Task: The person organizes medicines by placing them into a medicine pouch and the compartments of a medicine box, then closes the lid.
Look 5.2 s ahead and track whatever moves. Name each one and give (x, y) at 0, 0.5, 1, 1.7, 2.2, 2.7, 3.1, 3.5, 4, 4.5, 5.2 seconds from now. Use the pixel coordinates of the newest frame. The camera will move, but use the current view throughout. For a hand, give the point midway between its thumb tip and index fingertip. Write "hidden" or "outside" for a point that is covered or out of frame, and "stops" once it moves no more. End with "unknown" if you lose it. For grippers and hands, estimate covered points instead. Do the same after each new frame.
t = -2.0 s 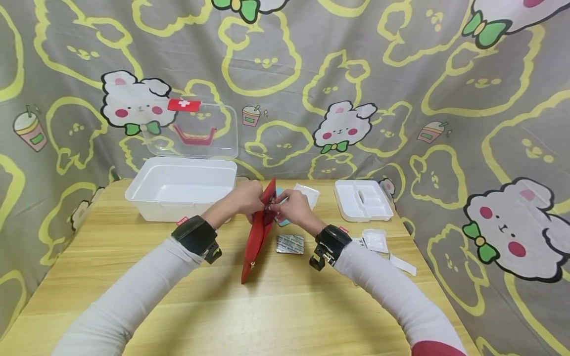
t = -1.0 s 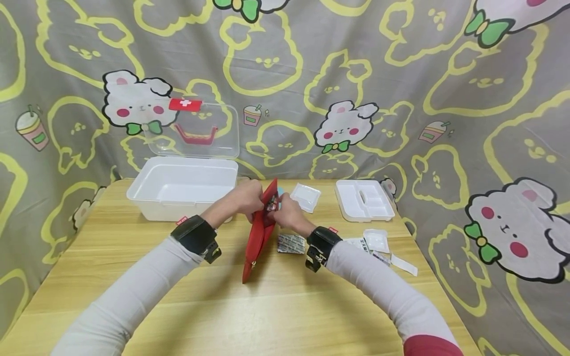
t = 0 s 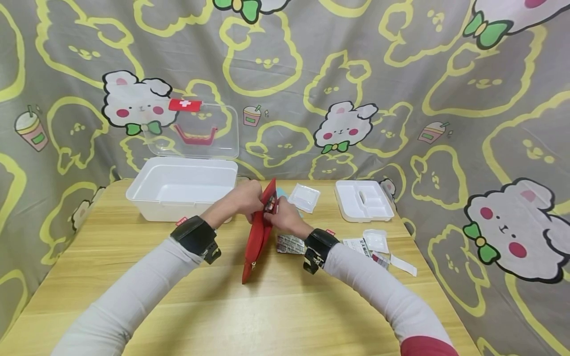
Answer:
silver and dark red blister pack: (290, 244) (290, 244) (290, 244) (290, 244) (290, 244) (288, 239) (288, 234) (291, 219) (290, 206) (278, 204) (273, 204)
right hand: (270, 211) (280, 203) (290, 233) (299, 245) (298, 242) (299, 239) (294, 231) (294, 217) (293, 199) (280, 196) (269, 208)

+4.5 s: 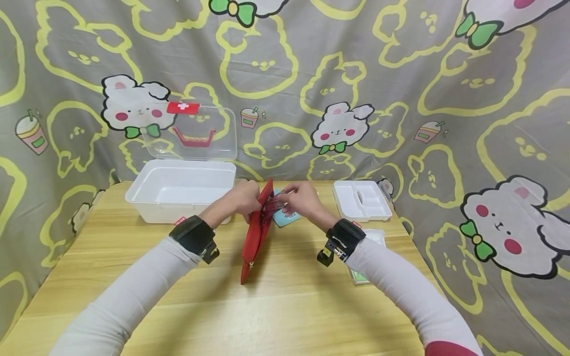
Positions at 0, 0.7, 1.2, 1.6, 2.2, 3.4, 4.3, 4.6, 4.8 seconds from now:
right hand: (278, 197) (267, 208) (265, 212) (262, 214) (260, 213) (286, 194) (310, 203) (307, 210) (308, 214)

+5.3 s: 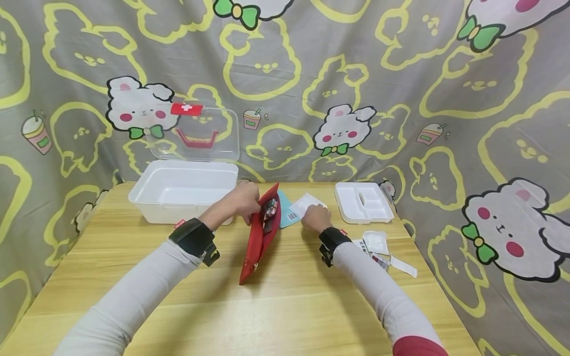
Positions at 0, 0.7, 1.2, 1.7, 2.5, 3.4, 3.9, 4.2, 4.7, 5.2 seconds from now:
white and blue dressing packet: (306, 205) (307, 210) (309, 212) (310, 213) (312, 212) (310, 205) (310, 198) (307, 194) (302, 193) (297, 189)
right hand: (310, 221) (313, 219) (317, 221) (317, 225) (315, 227) (319, 214) (322, 205) (321, 201) (316, 199) (306, 193)

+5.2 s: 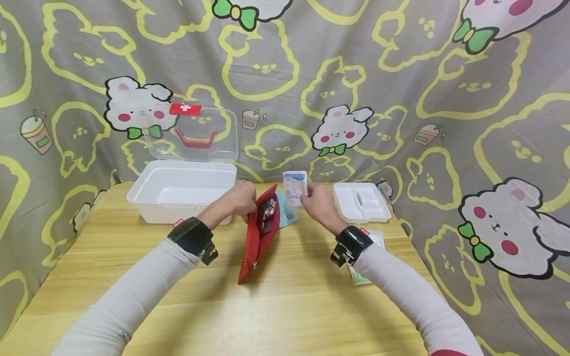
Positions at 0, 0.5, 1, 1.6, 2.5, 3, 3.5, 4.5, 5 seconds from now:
white and blue dressing packet: (296, 189) (291, 194) (287, 200) (284, 208) (277, 223) (273, 229) (268, 232) (264, 236) (264, 234)
right hand: (304, 193) (300, 195) (298, 197) (293, 207) (286, 211) (280, 216) (272, 220) (263, 223) (263, 225)

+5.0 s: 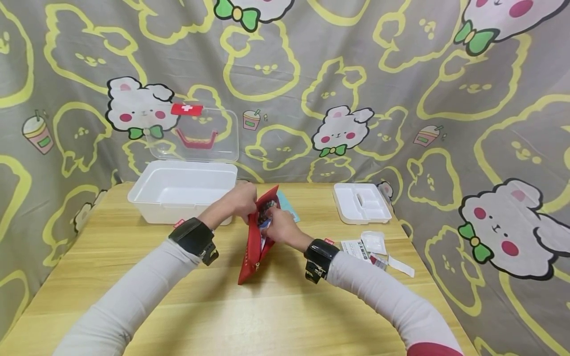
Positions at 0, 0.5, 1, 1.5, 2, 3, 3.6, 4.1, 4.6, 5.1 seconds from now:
light blue sachet: (288, 207) (288, 207) (288, 207) (288, 207) (285, 210) (289, 218) (288, 221) (290, 225) stops
right hand: (264, 226) (269, 215) (289, 200) (298, 212) (293, 212) (296, 220) (295, 218) (295, 222) (296, 225) (302, 221)

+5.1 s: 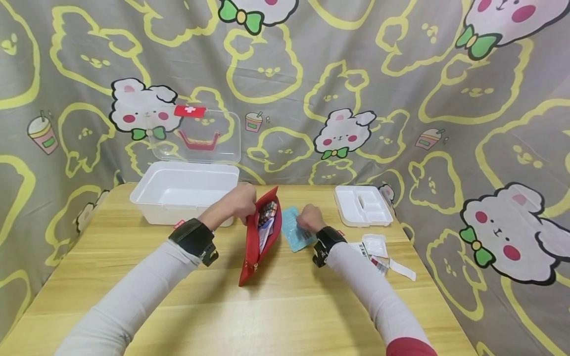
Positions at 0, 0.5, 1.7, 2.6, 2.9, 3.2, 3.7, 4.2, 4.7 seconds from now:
light blue sachet: (296, 228) (294, 226) (282, 215) (266, 224) (264, 226) (263, 223) (263, 223) (263, 229) (265, 230)
right hand: (303, 223) (297, 224) (285, 205) (264, 221) (263, 228) (262, 230) (262, 231) (263, 228) (274, 208)

